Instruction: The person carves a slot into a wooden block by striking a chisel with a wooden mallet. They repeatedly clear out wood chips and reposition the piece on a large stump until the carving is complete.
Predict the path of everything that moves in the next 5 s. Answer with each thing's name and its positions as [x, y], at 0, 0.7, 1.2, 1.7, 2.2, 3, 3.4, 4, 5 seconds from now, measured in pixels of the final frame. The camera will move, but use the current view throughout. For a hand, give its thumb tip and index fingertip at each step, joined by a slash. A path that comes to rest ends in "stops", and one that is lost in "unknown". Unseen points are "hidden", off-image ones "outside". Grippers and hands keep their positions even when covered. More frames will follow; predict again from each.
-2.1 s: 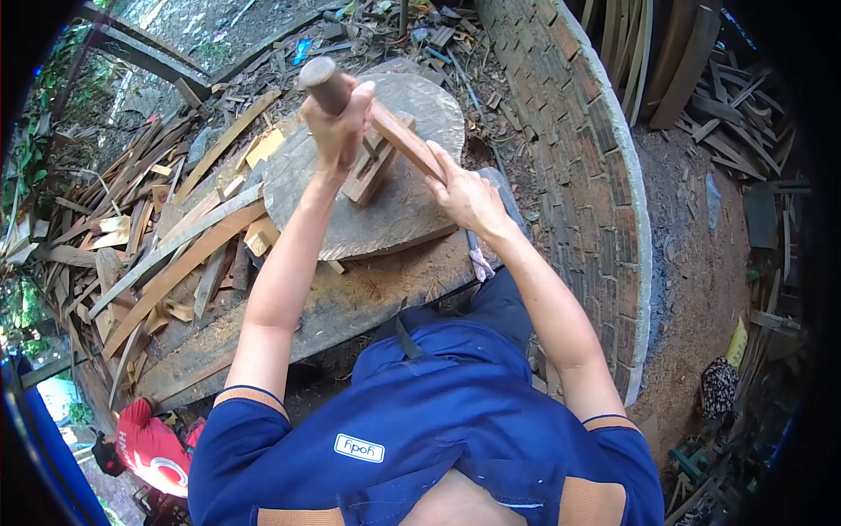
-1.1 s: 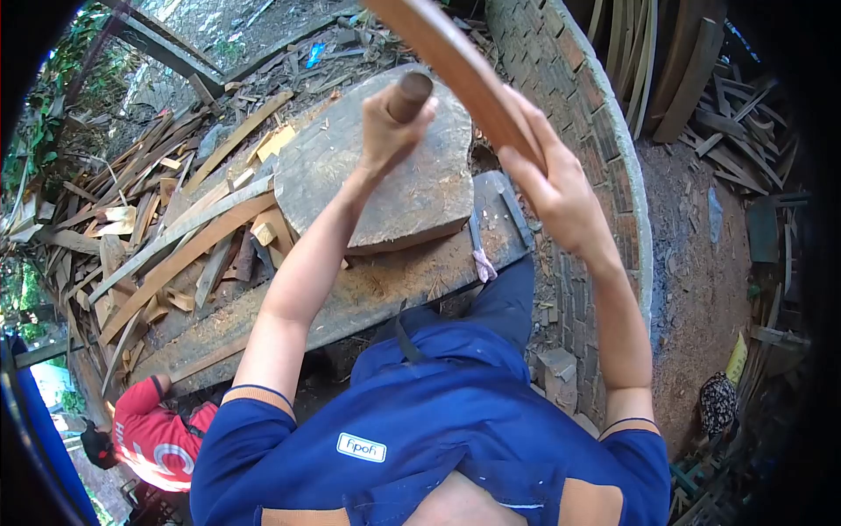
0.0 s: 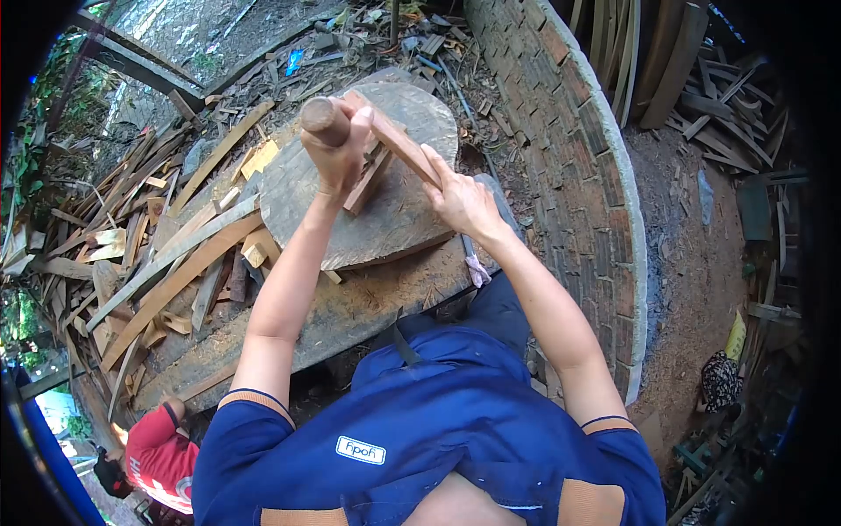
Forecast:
wooden-handled chisel: [336, 131] [384, 105] [397, 108] [354, 112] [392, 215] [374, 103] [419, 125] [410, 127] [320, 128]
long wooden mallet bar: [397, 139] [541, 59] [443, 93] [402, 119] [390, 140] [402, 150] [628, 78] [508, 101] hidden
left hand: [364, 108]/[353, 118] [412, 97]/[405, 93] [427, 102]/[421, 91] [386, 102]/[380, 102] [419, 186]/[405, 198] [406, 86]/[401, 86] [448, 121]/[440, 112] [437, 127]/[431, 117] [345, 99]/[333, 108]
right hand: [430, 187]/[430, 145] [519, 101]/[531, 31] [498, 181]/[502, 106] [435, 164]/[438, 123] [426, 187]/[424, 143] [425, 188]/[426, 145] [578, 130]/[591, 96] [509, 185]/[524, 120] unknown

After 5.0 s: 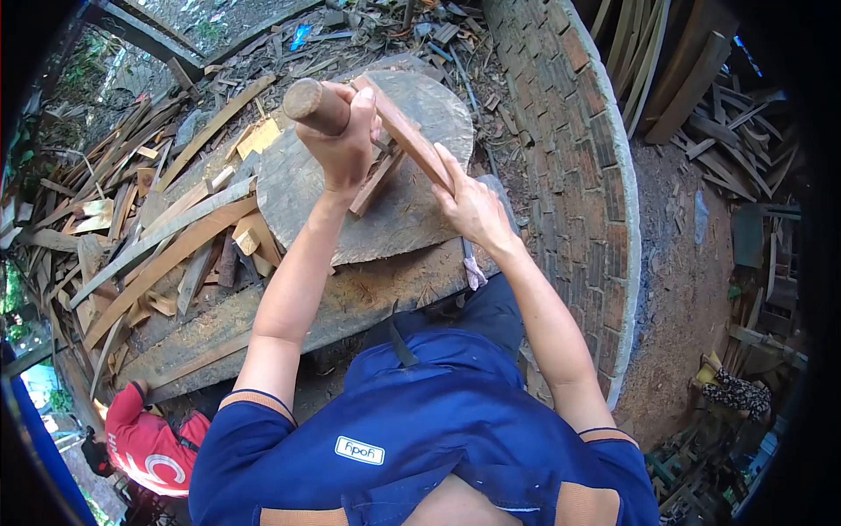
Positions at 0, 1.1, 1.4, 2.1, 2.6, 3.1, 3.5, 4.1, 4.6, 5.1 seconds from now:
wooden-handled chisel: [336, 121] [436, 105] [435, 107] [322, 142] [322, 143] [334, 108] [337, 95] [417, 91] [372, 84] [329, 108]
long wooden mallet bar: hidden [511, 87] [502, 102] [402, 129] [398, 134] [413, 137] [428, 107] [500, 87] [514, 81] [401, 147]
left hand: [369, 92]/[354, 100] [464, 108]/[459, 89] [470, 113]/[464, 90] [345, 118]/[339, 120] [350, 115]/[339, 128] [364, 81]/[350, 90] [366, 74]/[353, 77] [446, 90]/[441, 78] [402, 79]/[396, 80] [363, 89]/[353, 96]

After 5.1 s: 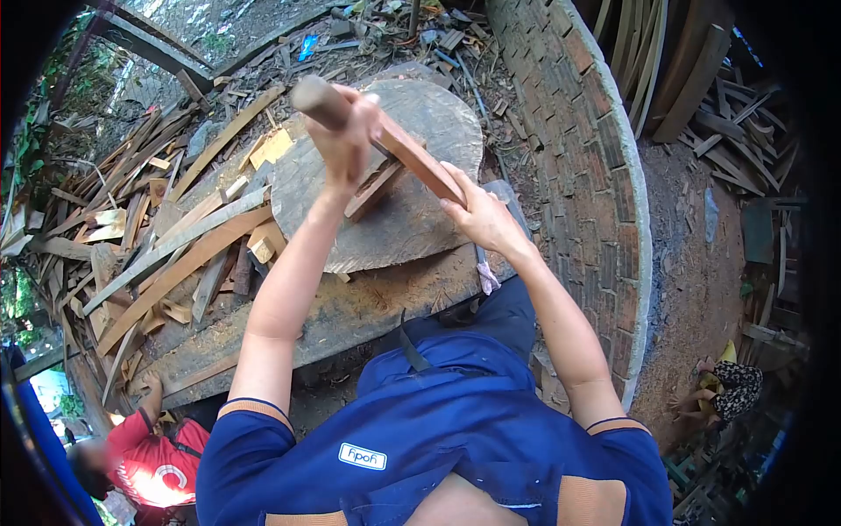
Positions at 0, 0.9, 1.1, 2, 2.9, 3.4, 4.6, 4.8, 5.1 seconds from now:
wooden-handled chisel: [342, 118] [350, 131] [351, 125] [436, 105] [435, 237] [327, 119] [432, 106] [403, 113] [420, 233]
long wooden mallet bar: [413, 155] [435, 158] [433, 160] [480, 78] [417, 142] [419, 142] [478, 90] [490, 90] [410, 156]
left hand: [373, 99]/[364, 106] [380, 105]/[367, 117] [380, 100]/[368, 108] [465, 105]/[457, 82] [468, 242]/[454, 247] [347, 79]/[333, 97] [458, 107]/[452, 86] [432, 106]/[425, 99] [450, 207]/[438, 214]
right hand: [446, 206]/[450, 164] [451, 192]/[444, 181] [448, 193]/[444, 178] [540, 167]/[543, 95] [455, 193]/[456, 147] [457, 192]/[457, 147] [519, 180]/[528, 105] [502, 170]/[513, 111] [447, 209]/[449, 166]

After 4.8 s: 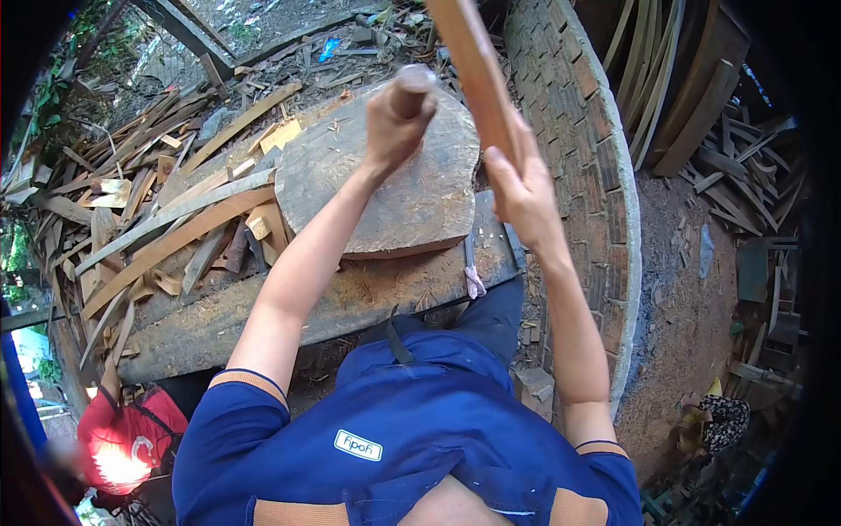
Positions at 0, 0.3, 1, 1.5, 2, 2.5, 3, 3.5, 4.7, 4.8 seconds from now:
wooden-handled chisel: [406, 103] [410, 212] [347, 115] [448, 169] [447, 133] [355, 91] [318, 92] [346, 80] [359, 84] [356, 82]
long wooden mallet bar: [484, 84] [410, 148] [411, 152] [469, 120] [585, 119] [429, 125] [406, 139] stops
left hand: [433, 99]/[427, 93] [440, 191]/[428, 195] [374, 86]/[361, 96] [471, 170]/[464, 157] [465, 137]/[462, 124] [378, 68]/[370, 72] [288, 53]/[306, 46] [277, 54]/[349, 59] [317, 49]/[370, 67] [355, 46]/[374, 66]
right hand: [488, 153]/[504, 106] [439, 200]/[445, 161] [438, 199]/[444, 162] [483, 164]/[485, 142] [562, 238]/[586, 184] [450, 181]/[459, 150] [429, 188]/[436, 161] stops

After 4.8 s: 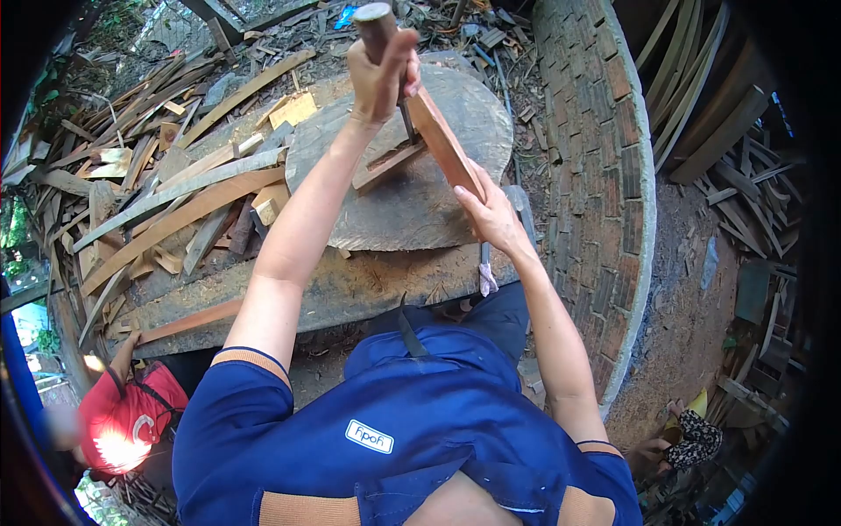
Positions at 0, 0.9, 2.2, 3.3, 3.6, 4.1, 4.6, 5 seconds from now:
wooden-handled chisel: [393, 74] [408, 69] [366, 100] [382, 108] [321, 140] [340, 112] [402, 101] [389, 101]
long wooden mallet bar: [442, 139] [515, 71] [437, 154] [439, 146] [419, 142] [422, 143] [448, 147] [416, 87]
slotted wooden block: [390, 160] [390, 160] [407, 178] [410, 179] [417, 174] [414, 185] [416, 191] [416, 191]
left hand: [398, 32]/[414, 54] [448, 55]/[438, 61] [395, 71]/[384, 84] [418, 83]/[403, 85] [296, 102]/[297, 117] [346, 69]/[339, 83] [428, 72]/[420, 90] [418, 79]/[405, 87]
right hand: [458, 191]/[465, 163] [533, 134]/[539, 78] [461, 206]/[470, 165] [459, 180]/[465, 141] [449, 195]/[457, 157] [449, 194]/[457, 155] [460, 179]/[463, 154] [499, 159]/[501, 75]

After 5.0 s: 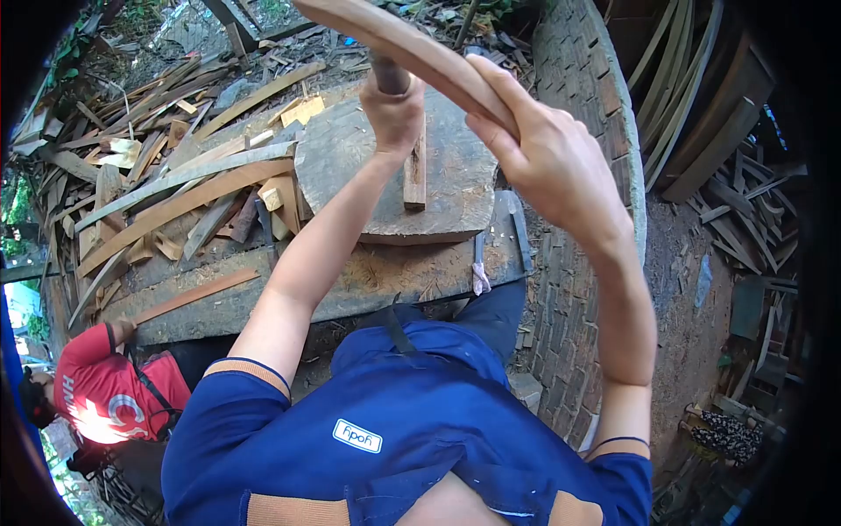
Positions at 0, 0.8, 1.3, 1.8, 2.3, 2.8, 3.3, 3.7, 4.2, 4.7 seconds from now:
wooden-handled chisel: [396, 89] [364, 101] [335, 121] [411, 108] [394, 104] [382, 107] [333, 144] [340, 119] [382, 114] [419, 110]
long wooden mallet bar: [420, 55] [426, 132] [428, 132] [438, 147] [444, 64] [453, 70] [423, 130] [437, 135] [473, 112] [553, 68]
slotted wooden block: [415, 163] [412, 168] [416, 166] [416, 166] [416, 166] [416, 166] [412, 166] [424, 167] [433, 173] [433, 173]
left hand: [422, 71]/[410, 78] [389, 72]/[376, 80] [318, 77]/[319, 96] [440, 85]/[430, 94] [417, 81]/[409, 85] [412, 83]/[399, 87] [313, 105]/[316, 122] [336, 71]/[333, 92] [396, 69]/[390, 87] [445, 85]/[435, 94]
right hand: [484, 108]/[485, 50] [451, 178]/[462, 149] [450, 178]/[461, 149] [450, 180]/[461, 151] [494, 142]/[502, 78] [481, 142]/[489, 98] [452, 176]/[459, 141] [461, 182]/[469, 148] unknown

